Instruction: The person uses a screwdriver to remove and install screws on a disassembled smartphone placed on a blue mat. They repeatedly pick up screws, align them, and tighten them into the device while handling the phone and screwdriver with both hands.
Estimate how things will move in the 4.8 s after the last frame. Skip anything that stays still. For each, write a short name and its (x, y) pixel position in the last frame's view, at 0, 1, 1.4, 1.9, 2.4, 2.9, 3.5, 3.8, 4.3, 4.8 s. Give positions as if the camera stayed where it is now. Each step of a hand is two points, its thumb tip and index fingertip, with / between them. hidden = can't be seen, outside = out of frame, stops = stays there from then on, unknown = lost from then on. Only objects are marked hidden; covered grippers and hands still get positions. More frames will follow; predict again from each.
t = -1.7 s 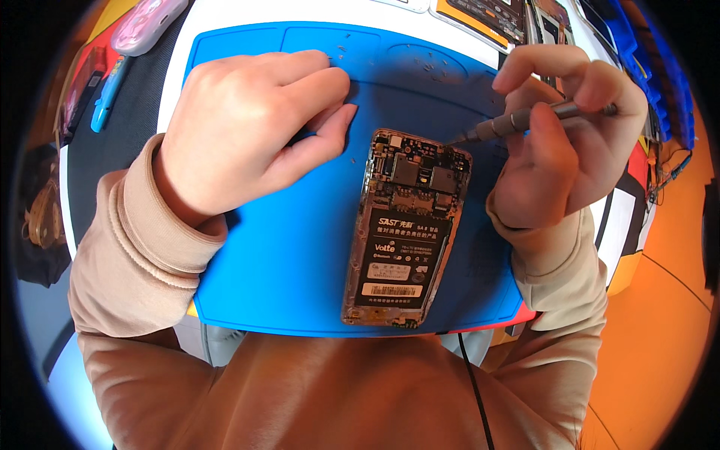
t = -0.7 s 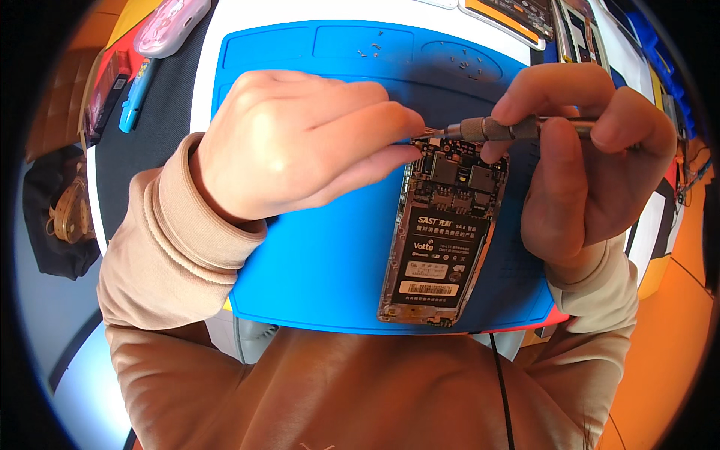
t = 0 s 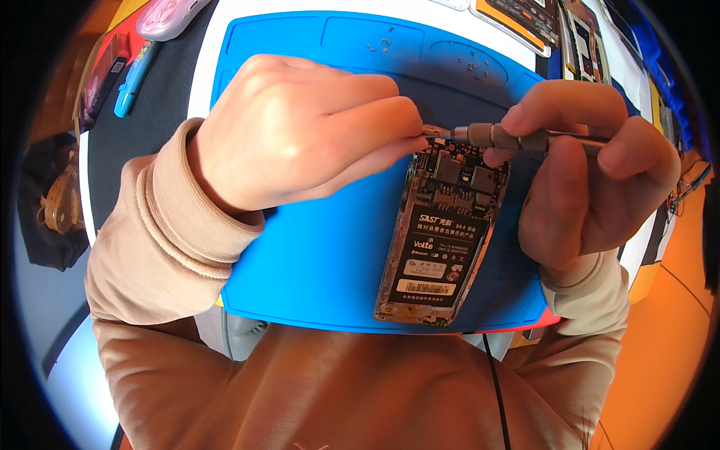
gray metal precision screwdriver: (529, 139) (495, 219) (464, 198) (501, 216) (512, 202) (476, 200) (481, 154) (478, 134) (488, 113) (491, 35)
left hand: (395, 143)/(400, 125) (365, 127)/(409, 110) (365, 132)/(408, 109) (381, 135)/(410, 109) (377, 124)/(412, 110) (376, 124)/(400, 106) (367, 118)/(391, 99) (363, 114)/(391, 97) (363, 106)/(382, 94) (336, 49)/(340, 50)
right hand: (565, 148)/(618, 126) (508, 254)/(566, 212) (437, 198)/(519, 170) (466, 217)/(520, 275) (450, 202)/(503, 244) (446, 198)/(449, 191) (430, 154)/(482, 187) (437, 139)/(492, 162) (446, 116)/(478, 136) (497, 25)/(503, 12)

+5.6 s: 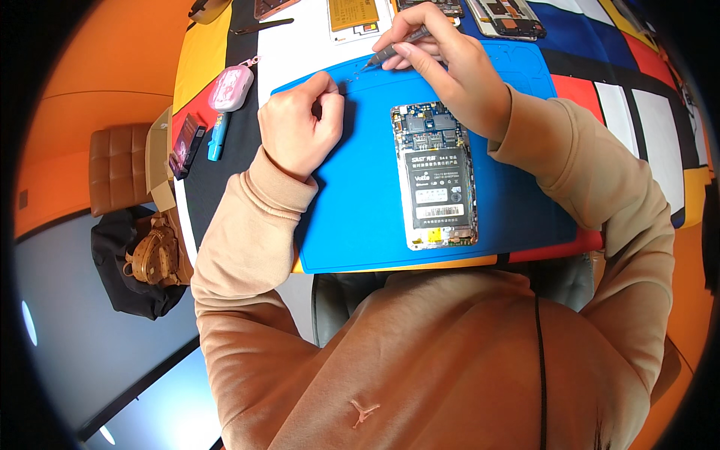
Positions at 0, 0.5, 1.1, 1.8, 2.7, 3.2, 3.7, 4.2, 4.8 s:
left hand: (330, 91)/(332, 99) (356, 89)/(345, 75) (362, 87)/(350, 82) stops
right hand: (399, 50)/(387, 35) (406, 46)/(398, 28) (404, 56)/(397, 41) (405, 54)/(398, 39) (403, 58)/(396, 45) stops

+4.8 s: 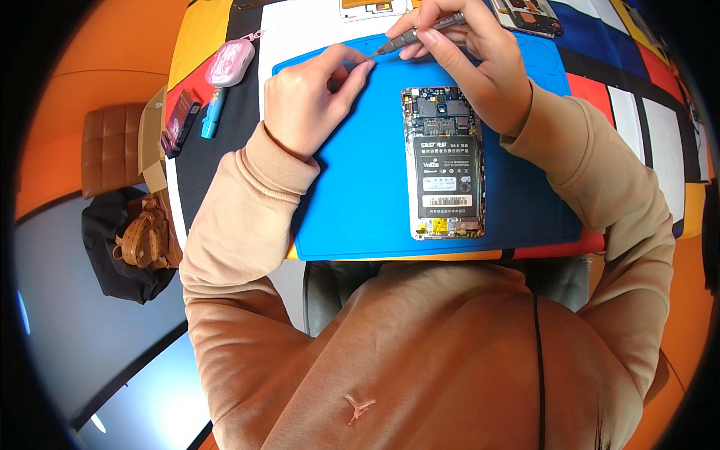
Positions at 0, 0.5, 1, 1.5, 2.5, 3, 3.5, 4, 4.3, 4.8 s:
gray metal precision screwdriver: (415, 36) (415, 35) (448, 110) (448, 126) (436, 149) (437, 149) (416, 147) (428, 122) (430, 124) (444, 113)
tiny screw: hidden (362, 60) (391, 147) (403, 160) (393, 169) (393, 169) (384, 174) hidden hidden hidden
left hand: (373, 70)/(360, 64) (374, 72)/(366, 53) (372, 77)/(362, 55) (370, 69)/(364, 49) (368, 68)/(360, 50) (368, 67)/(361, 50) (369, 72)/(363, 47) (372, 75)/(367, 52) stops
right hand: (424, 40)/(415, 26) (426, 41)/(419, 25) (464, 103)/(442, 59) (475, 112)/(465, 43) (449, 137)/(439, 88) (443, 137)/(432, 97) (424, 140)/(395, 116) (443, 126)/(405, 96) (441, 125)/(398, 94) (456, 110)/(421, 70)

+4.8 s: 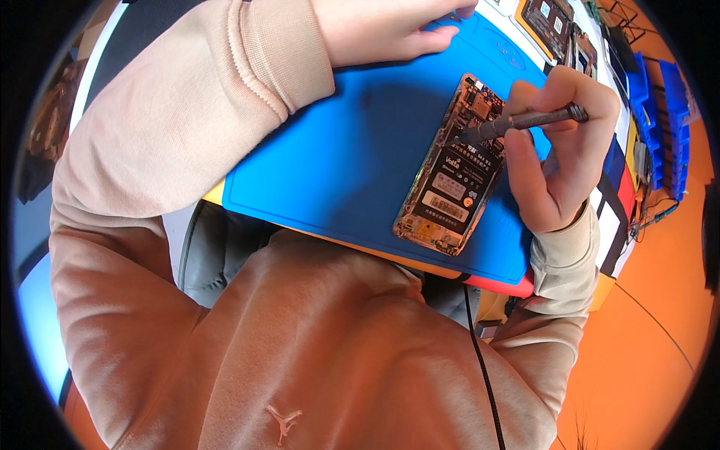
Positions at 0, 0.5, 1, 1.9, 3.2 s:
right hand: (512, 126)/(546, 83) (501, 124)/(545, 112) (510, 103)/(544, 106) (498, 100)/(552, 121) (509, 101)/(542, 111)

